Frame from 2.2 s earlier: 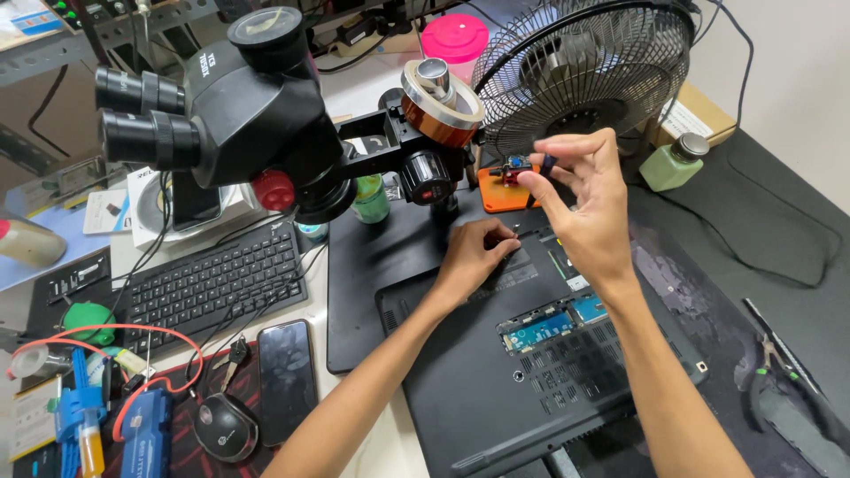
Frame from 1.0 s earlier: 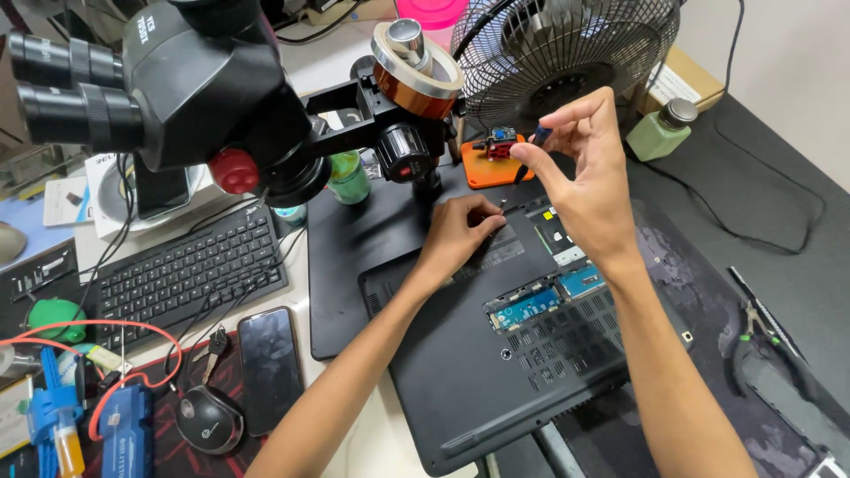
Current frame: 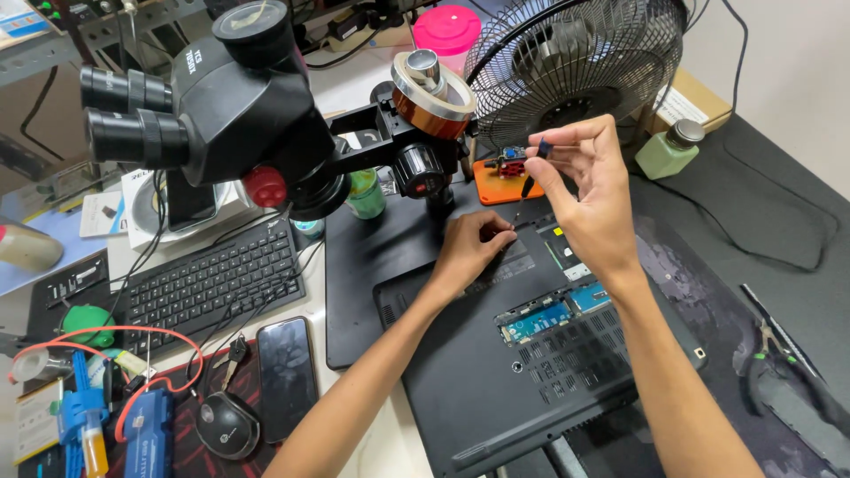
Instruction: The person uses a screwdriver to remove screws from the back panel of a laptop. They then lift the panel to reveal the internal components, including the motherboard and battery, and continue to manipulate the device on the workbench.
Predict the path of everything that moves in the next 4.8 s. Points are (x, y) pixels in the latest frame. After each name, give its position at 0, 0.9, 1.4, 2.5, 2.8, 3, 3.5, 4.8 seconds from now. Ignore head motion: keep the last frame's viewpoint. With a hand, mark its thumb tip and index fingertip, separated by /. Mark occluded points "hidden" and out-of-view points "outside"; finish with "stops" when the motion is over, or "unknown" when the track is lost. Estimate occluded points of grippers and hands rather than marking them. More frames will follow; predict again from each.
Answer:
black screwdriver with blue cap: (527, 186) (529, 189) (526, 190) (527, 191) (527, 190) (529, 190) (530, 186) (815, 215)
left hand: (513, 235)/(506, 230) (513, 235)/(505, 228) (513, 236)/(505, 229) (513, 236)/(505, 230) (513, 235)/(504, 229) (513, 236)/(504, 230) (512, 235)/(503, 227) (655, 268)/(654, 262)
right hand: (530, 163)/(557, 140) (532, 167)/(556, 143) (532, 168)/(557, 142) (529, 171)/(554, 142) (528, 171)/(552, 143) (532, 170)/(556, 145) (537, 164)/(561, 135) (844, 161)/outside

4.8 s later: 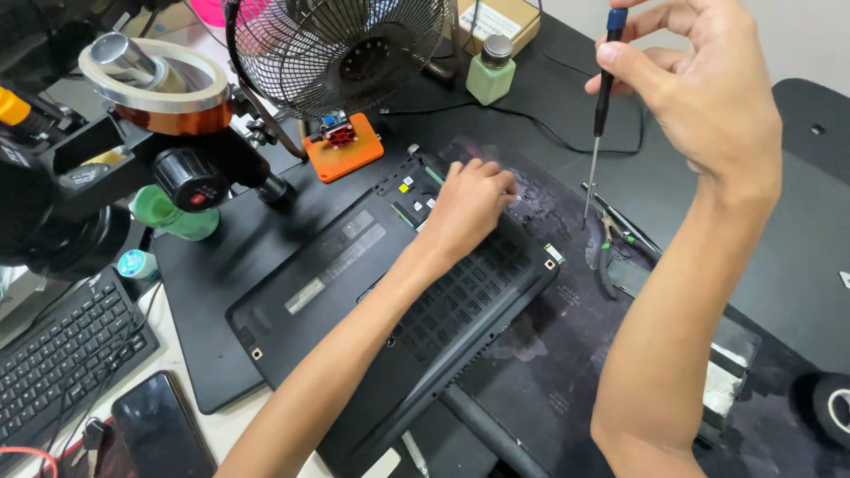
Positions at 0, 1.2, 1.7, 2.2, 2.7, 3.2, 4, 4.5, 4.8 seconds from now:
black screwdriver with blue cap: (602, 112) (583, 119) (547, 360) (558, 359) (559, 353) (605, 253) (480, 109) (410, 103) (402, 134)
black laptop: (392, 305) (401, 308) (398, 310) (419, 319) (417, 322) (469, 314) (416, 256) (360, 257) (347, 279)
left hand: (509, 199)/(507, 193) (355, 245)/(326, 217) (359, 248)/(328, 226) (360, 272)/(324, 249) (357, 277)/(323, 260) (382, 366)/(350, 317) (398, 388)/(382, 334) (387, 382)/(375, 333) (371, 388)/(360, 339)
right hand: (608, 49)/(623, 14) (574, 24)/outside (491, 351)/(502, 354) (507, 342)/(517, 359) (500, 328)/(523, 322) (530, 253)/(536, 223) (435, 208)/(407, 126) (389, 181)/(346, 116) (391, 186)/(335, 149)

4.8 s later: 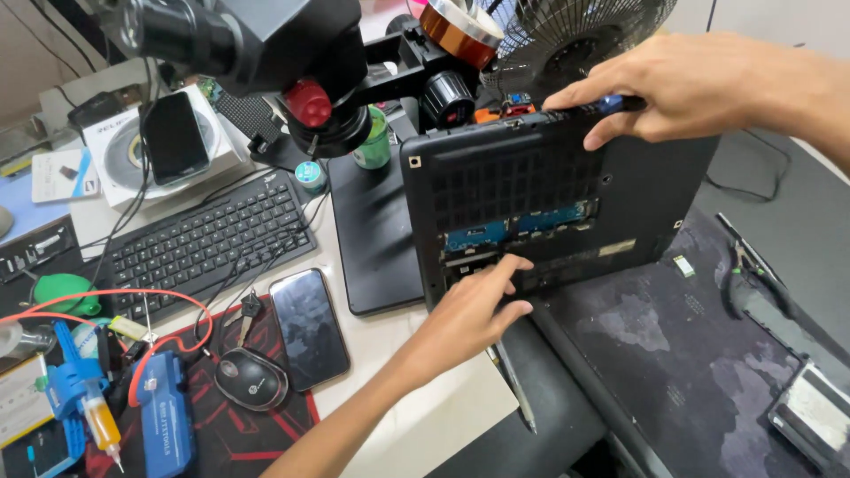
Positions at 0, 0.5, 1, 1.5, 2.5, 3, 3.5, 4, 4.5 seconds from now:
black screwdriver with blue cap: (627, 104) (583, 83) (657, 150) (721, 208) (779, 264) (774, 273) (728, 237) (691, 227) (735, 272)
black laptop: (551, 206) (530, 201) (518, 192) (511, 193) (547, 219) (544, 228) (530, 244) stops
left hand: (529, 307)/(526, 267) (426, 196)/(395, 171) (428, 188)/(418, 176) (427, 180)/(417, 161) (417, 192)/(418, 172) (423, 199)/(421, 179) (412, 206)/(414, 198) stops
right hand: (597, 145)/(553, 106) (569, 114)/(557, 98) (591, 128)/(636, 108) (667, 177)/(665, 160) (711, 268)/(707, 260) (703, 255)/(698, 242) (681, 236)/(675, 222) (664, 230)/(679, 228) (681, 222)/(679, 199)

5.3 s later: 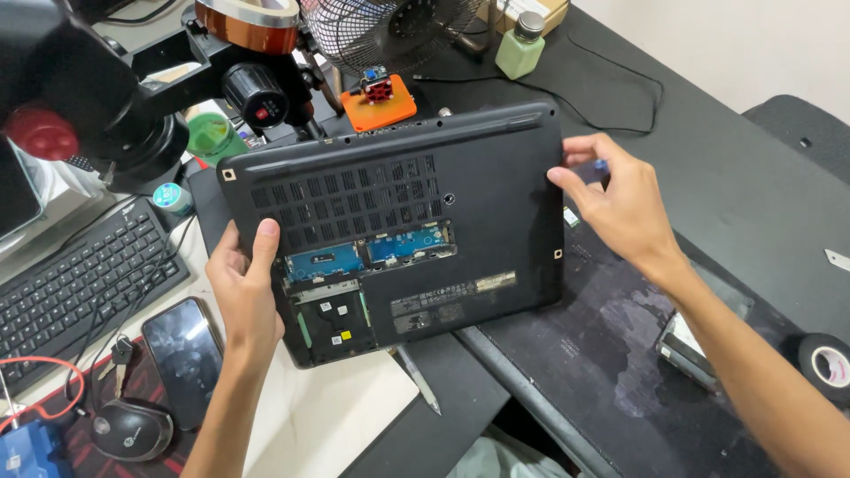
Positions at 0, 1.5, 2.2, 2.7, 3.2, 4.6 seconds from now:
black screwdriver with blue cap: (608, 179) (504, 146) (429, 140) (436, 177) (438, 178) (501, 236)
black laptop: (398, 228) (487, 328) (450, 311) (443, 292) (444, 291) (433, 271)
left hand: (271, 225)/(273, 204) (391, 430)/(407, 415) (436, 436)/(447, 407) (441, 388)/(452, 364) (364, 351)/(353, 361) (376, 160)/(364, 157)
right hand: (555, 174)/(567, 154) (463, 186)/(477, 180) (372, 190)/(383, 175) (370, 190)/(366, 163) (372, 187)/(363, 159) (528, 245)/(513, 226)

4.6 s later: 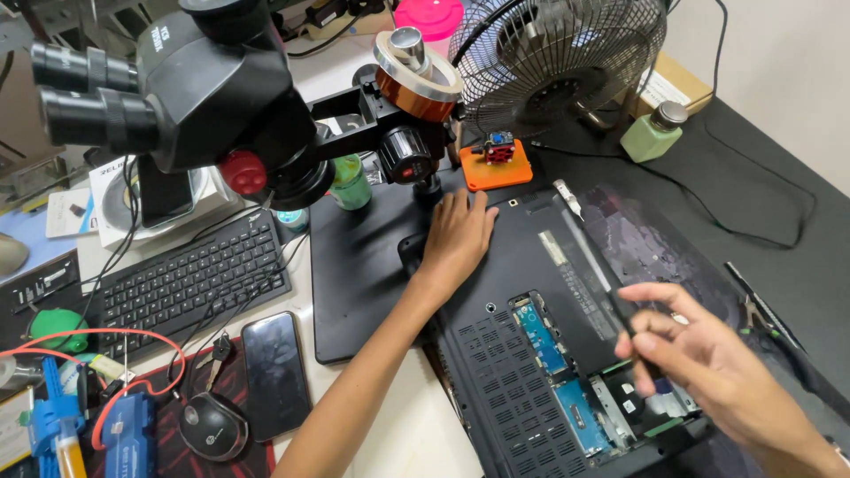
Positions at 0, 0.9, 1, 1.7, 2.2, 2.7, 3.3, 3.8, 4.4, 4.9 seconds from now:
black screwdriver with blue cap: (622, 316) (576, 356) (579, 362) (573, 359) (564, 356) (673, 428) (690, 441) (744, 414) (728, 320) (726, 316)
black laptop: (545, 343) (545, 343) (545, 343) (545, 343) (545, 343) (545, 343) (544, 341) (550, 350) (538, 325) (539, 323)
silver optical drive with yellow label: hidden hidden hidden hidden (493, 205) (491, 201) (467, 204) (416, 266) (373, 310) (366, 315)
left hand: (493, 212)/(480, 206) (495, 209)/(479, 205) (496, 209)/(480, 204) (498, 208)/(478, 206) (499, 209)/(480, 204) (497, 205)/(477, 201) (479, 206)/(459, 206) (416, 264)/(416, 244) (361, 308)/(355, 263) (381, 392)/(393, 280)
right hand: (655, 334)/(636, 309) (586, 391)/(578, 341) (583, 391)/(576, 342) (585, 403)/(570, 349) (577, 398)/(563, 339) (672, 448)/(670, 450) (634, 458)/(672, 455) (665, 425)/(714, 419) (661, 343)/(705, 337) (659, 342)/(704, 333)

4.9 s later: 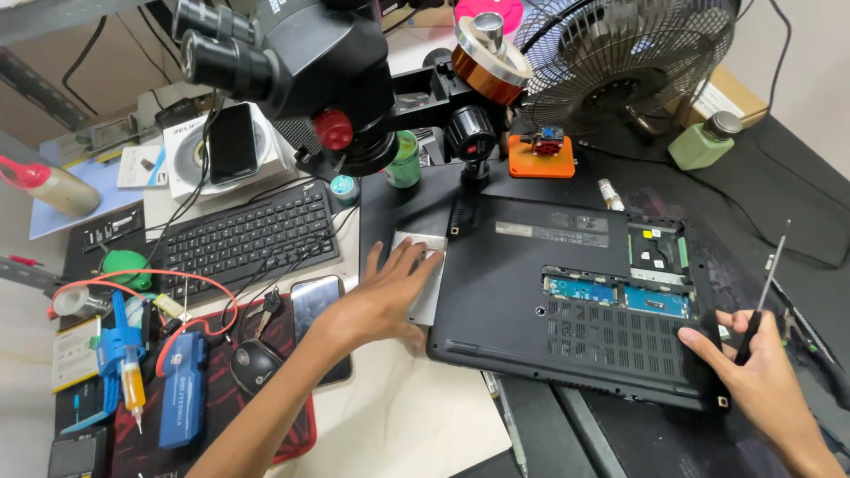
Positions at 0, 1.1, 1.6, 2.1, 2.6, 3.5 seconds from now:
black screwdriver with blue cap: (756, 316) (754, 312) (763, 315) (746, 335) outside outside
black laptop: (575, 297) (570, 297) (565, 282) stops
silver optical drive with yellow label: (409, 279) (380, 277) (412, 274) (625, 320) (783, 300) outside
left hand: (416, 351)/(437, 250) (371, 329)/(386, 240) (400, 332)/(414, 229) (589, 386)/(657, 281) (731, 383)/(807, 306) (731, 372)/(759, 363)
right hand: (686, 337)/(731, 332) (688, 334)/(728, 328) (695, 336)/(736, 328) (685, 353)/(723, 356) (826, 313)/outside outside

